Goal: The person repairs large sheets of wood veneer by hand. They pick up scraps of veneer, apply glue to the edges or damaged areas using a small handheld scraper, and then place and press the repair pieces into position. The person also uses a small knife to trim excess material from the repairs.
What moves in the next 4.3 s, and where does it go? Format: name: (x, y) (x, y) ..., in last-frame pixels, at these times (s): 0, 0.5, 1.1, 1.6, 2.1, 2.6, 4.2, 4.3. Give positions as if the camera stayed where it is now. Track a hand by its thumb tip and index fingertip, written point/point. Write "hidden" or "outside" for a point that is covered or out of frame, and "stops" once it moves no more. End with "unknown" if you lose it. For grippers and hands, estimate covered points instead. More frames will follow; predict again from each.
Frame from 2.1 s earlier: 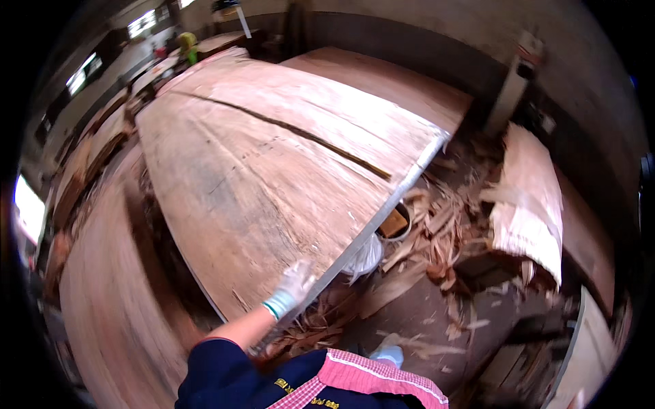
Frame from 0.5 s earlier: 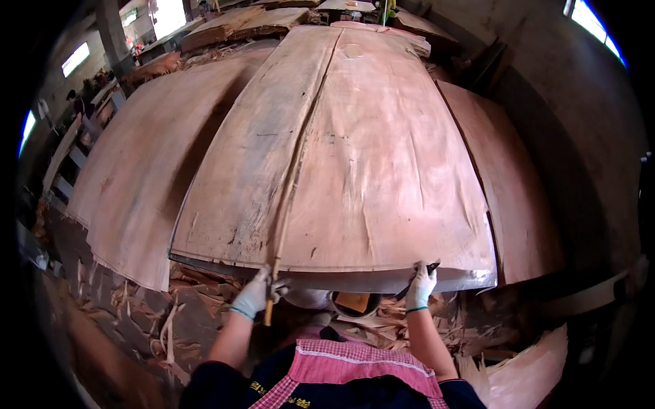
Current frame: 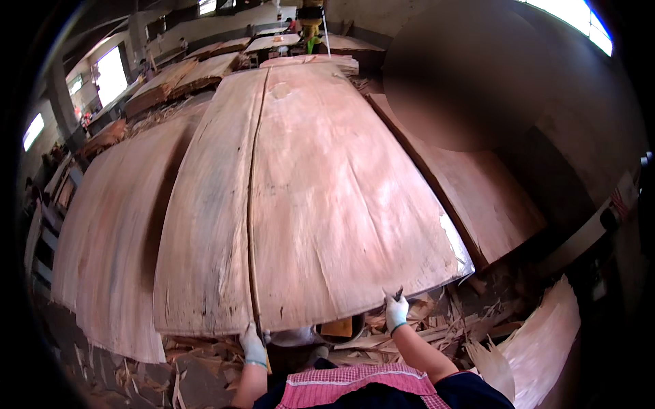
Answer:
large veneer sheet: (297, 184) (303, 197) (261, 136) stops
long thin wooden stick: (252, 174) (243, 181) (265, 90) stops
small dark knife: (396, 297) (384, 293) (427, 340) outside (537, 352) (546, 256) (514, 113) (507, 105)
veneer patch strip: (493, 368) (493, 368) (493, 368) (493, 368) (515, 352) (521, 231) (380, 113) (377, 102)
left hand: (251, 319)/(256, 321) (243, 309)/(248, 312) (277, 314)/(274, 317) (396, 307)/(393, 304) (447, 319)/(443, 311) (508, 280)/(513, 273) (416, 102)/(414, 89) (415, 91)/(414, 79)
right hand: (388, 294)/(388, 294) (378, 291)/(381, 289) (427, 334)/(422, 334) outside (533, 349)/(537, 346) (538, 260)/(543, 237) (530, 109)/(524, 106) (523, 99)/(523, 93)

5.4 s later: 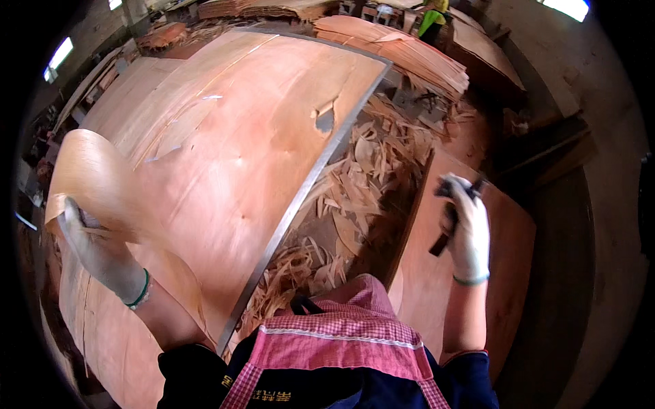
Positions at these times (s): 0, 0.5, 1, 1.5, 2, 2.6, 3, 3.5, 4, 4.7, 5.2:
small dark knife: (453, 217) (340, 113) (331, 91) (344, 99) (322, 87) (332, 35) (354, 64) (297, 15) (341, 55) (374, 91) (379, 88)
veneer patch strip: (102, 184) (198, 99) (233, 92) (220, 93) (203, 53) (243, 81) (304, 136) (325, 78) (286, 70) (320, 141) (323, 138)
left hand: (82, 212)/(73, 195) (140, 113)/(125, 119) (187, 77)/(169, 86) (167, 79)/(149, 73) (197, 16)/(193, 13) (250, 68)/(255, 68) (295, 120)/(294, 122) (329, 29)/(312, 29) (313, 56)/(308, 54) (345, 146)/(330, 137) (333, 141)/(329, 136)
right hand: (457, 187)/(445, 180) (331, 102)/(331, 104) (324, 94)/(326, 98) (337, 101)/(340, 103) (312, 92)/(309, 82) (334, 38)/(327, 30) (357, 67)/(351, 65) (295, 22)/(288, 21) outside (362, 81)/(366, 82) (368, 80)/(370, 82)

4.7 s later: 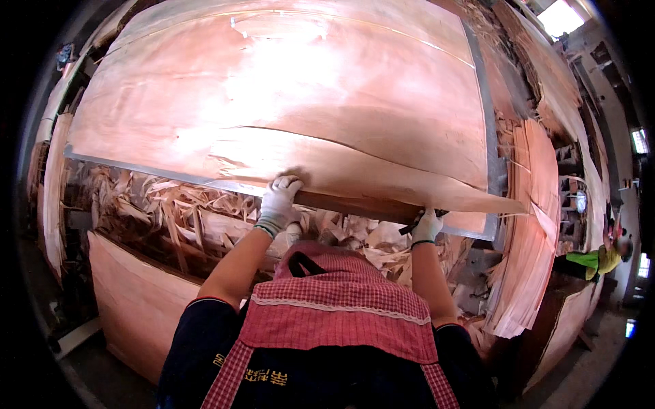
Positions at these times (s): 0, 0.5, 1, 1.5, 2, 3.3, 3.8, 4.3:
small dark knife: (420, 221) (435, 227) (366, 189) (279, 162) (324, 194) (252, 140) (356, 154) (421, 185)
veneer patch strip: (353, 174) (360, 176) (340, 174) (349, 172) (343, 180) (335, 187) stops
left hand: (299, 206)/(301, 184) (295, 189)/(301, 181) (267, 162)/(266, 148) (249, 156)/(245, 143) (260, 149)/(249, 137) (259, 155)/(243, 131) (305, 155)/(300, 137) (299, 154)/(297, 137)
right hand: (430, 199)/(432, 205) (442, 207)/(442, 211) (363, 191)/(367, 185) (281, 172)/(288, 168) (329, 200)/(333, 193) (258, 140)/(260, 137) (363, 158)/(367, 153) (425, 186)/(426, 181)

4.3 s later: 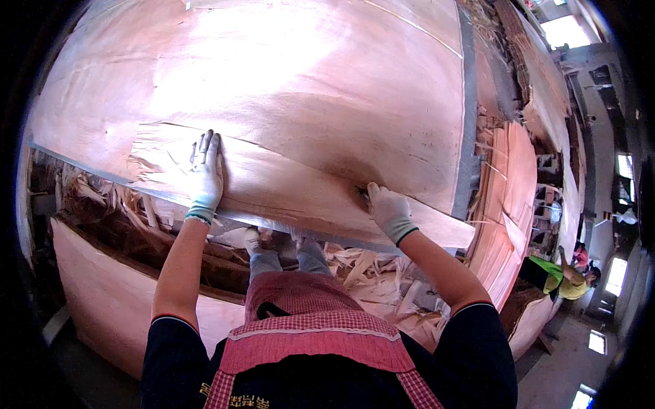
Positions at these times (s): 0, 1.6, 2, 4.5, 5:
small dark knife: (366, 195) (447, 255) (411, 275) (76, 94) (64, 115)
narrow veneer offcut: hidden (402, 221) (356, 293) hidden hidden
right hand: (372, 198)/(374, 191) (440, 251)/(446, 246) (401, 279)/(403, 272) (71, 97)/(77, 99) (66, 95)/(71, 99)

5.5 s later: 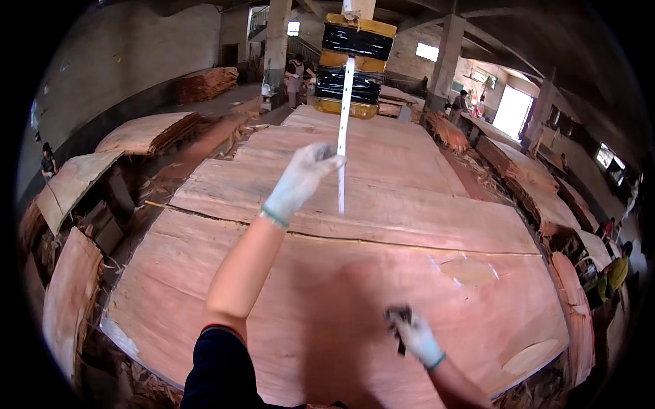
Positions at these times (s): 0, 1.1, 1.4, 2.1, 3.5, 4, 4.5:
small dark knife: (400, 327) (441, 355) (494, 395) (499, 398) (530, 348) (545, 339) (550, 345)
white tape strip: (344, 138) (429, 377) (505, 394) (509, 378) hidden hidden hidden
left hand: (345, 157)/(341, 153) (369, 298)/(378, 292) (486, 393)/(490, 390) (498, 367)/(499, 364) (524, 353)/(527, 344) (542, 342)/(546, 335) (549, 344)/(551, 340)
right hand: (394, 314)/(388, 313) (434, 352)/(452, 326) (488, 397)/(510, 374) (498, 395)/(496, 396) (531, 349)/(531, 347) (546, 338)/(546, 339) (550, 344)/(551, 346)

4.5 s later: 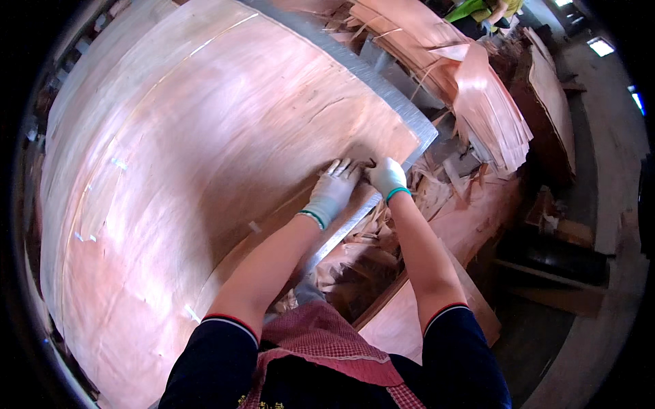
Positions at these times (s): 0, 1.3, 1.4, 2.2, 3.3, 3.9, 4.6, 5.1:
large veneer sheet: (184, 179) (184, 179) (184, 179) (151, 253) (117, 285) (109, 210) stops
small dark knife: (369, 169) (389, 197) (390, 211) (308, 278) (366, 275) (244, 381) outside outside
veneer patch strip: (287, 223) (287, 223) (287, 223) (246, 249) (230, 258) (224, 335) hidden hidden
damaged veneer scrap: hidden hidden hidden (292, 234) (344, 240) hidden hidden hidden
left hand: (347, 182)/(355, 167) (242, 324)/(233, 308) (239, 326)/(229, 310) (206, 309)/(204, 303) (221, 318)/(218, 309) outside/(198, 401) outside outside
right hand: (365, 169)/(376, 168) (394, 172)/(388, 182) (389, 182)/(382, 194) (295, 253)/(291, 264) (356, 253)/(354, 262) (223, 362)/(226, 355) outside outside

